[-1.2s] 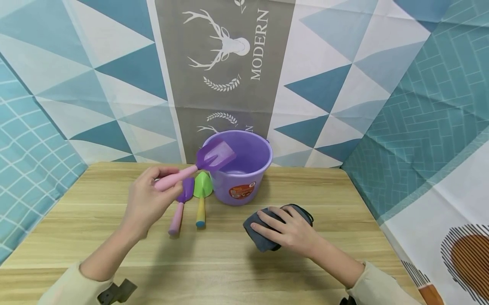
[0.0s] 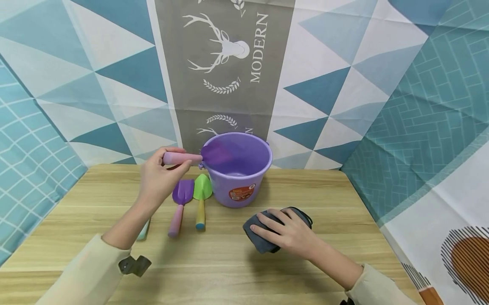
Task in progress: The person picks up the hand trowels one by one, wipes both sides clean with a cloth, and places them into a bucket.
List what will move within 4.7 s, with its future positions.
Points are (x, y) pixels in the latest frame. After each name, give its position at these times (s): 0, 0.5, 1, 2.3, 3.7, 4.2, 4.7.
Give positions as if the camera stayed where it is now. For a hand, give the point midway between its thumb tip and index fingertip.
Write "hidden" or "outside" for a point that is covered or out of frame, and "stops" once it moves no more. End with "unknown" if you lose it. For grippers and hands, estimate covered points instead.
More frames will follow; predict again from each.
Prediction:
purple trowel with pink handle: (201, 158) (201, 155) (203, 155) (207, 157) (209, 158) stops
left hand: (181, 157) (184, 149) (189, 143) (200, 140) (204, 145) (205, 147) (206, 149)

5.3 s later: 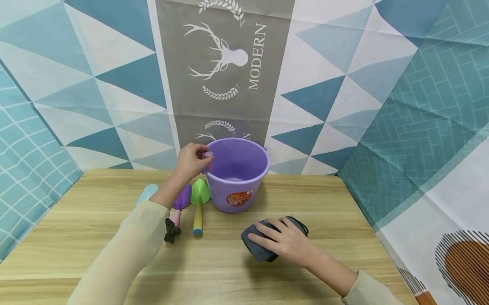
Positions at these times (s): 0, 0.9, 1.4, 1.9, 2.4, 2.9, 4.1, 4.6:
left hand: (205, 154) (204, 153) (199, 154) (187, 159) (173, 167) (161, 174) (133, 206) (134, 216)

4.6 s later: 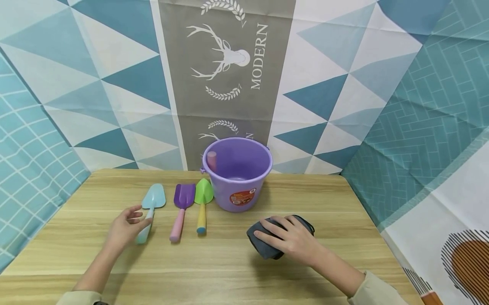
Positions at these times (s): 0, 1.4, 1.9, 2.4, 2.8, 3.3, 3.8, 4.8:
light blue trowel: (151, 213) (150, 212) (149, 212) (148, 212) (147, 212) (152, 211) (160, 214) (179, 220)
left hand: (139, 214) (139, 221) (137, 219) (133, 219) (131, 218) (135, 219) (144, 220) (162, 227)

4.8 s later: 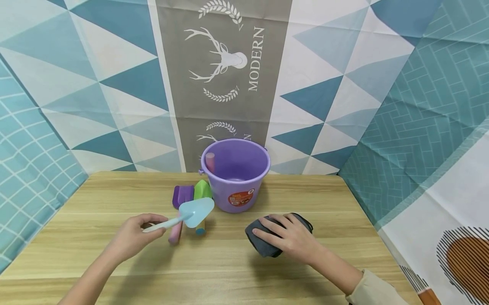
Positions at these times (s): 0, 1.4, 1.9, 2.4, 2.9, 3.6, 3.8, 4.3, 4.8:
light blue trowel: (178, 220) (202, 231) (209, 231) (215, 232) (218, 232) (218, 233) (219, 232) (221, 232) (217, 231)
dark gray cloth: (277, 235) (266, 231) (264, 229) (262, 228) (258, 227) (274, 224) (276, 222) (261, 225) (279, 224)
left hand: (161, 228) (182, 237) (190, 238) (196, 239) (201, 239) (199, 240) (201, 240) (205, 240) (199, 239)
right hand: (257, 236) (246, 232) (241, 227) (239, 224) (233, 224) (249, 221) (251, 218) (235, 222) (253, 220)

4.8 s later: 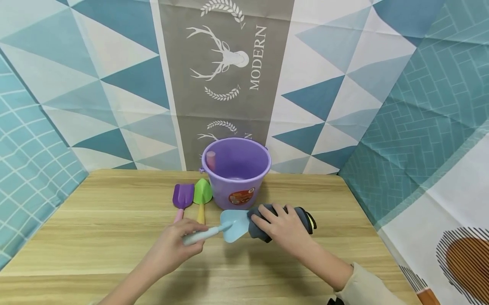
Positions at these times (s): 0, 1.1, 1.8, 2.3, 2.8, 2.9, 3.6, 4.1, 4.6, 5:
dark gray cloth: (280, 223) (280, 223) (267, 232) (271, 228) (272, 226) (275, 222) (264, 220) (276, 217) (266, 225) (277, 219)
left hand: (200, 238) (202, 237) (204, 237) (203, 235) (204, 237) (203, 237) (208, 238) (204, 237) (211, 239) (207, 239)
right hand: (254, 219) (252, 221) (241, 233) (244, 226) (245, 225) (249, 221) (237, 215) (250, 212) (239, 222) (250, 215)

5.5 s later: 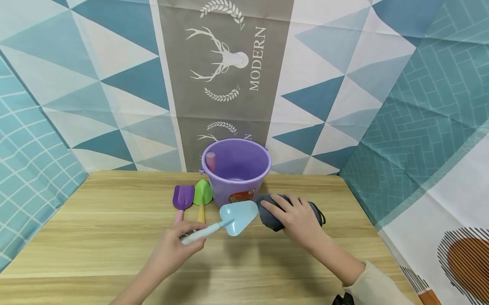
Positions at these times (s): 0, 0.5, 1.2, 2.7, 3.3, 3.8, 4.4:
light blue trowel: (219, 225) (222, 220) (229, 216) (235, 220) (234, 219) (237, 222) (235, 223)
dark gray cloth: (287, 213) (276, 215) (269, 214) (273, 210) (263, 227) (269, 218) (273, 211)
left hand: (200, 236) (203, 230) (214, 229) (219, 235) (218, 234) stops
right hand: (267, 212) (269, 207) (259, 204) (269, 205) (255, 224) (261, 216) (266, 209)

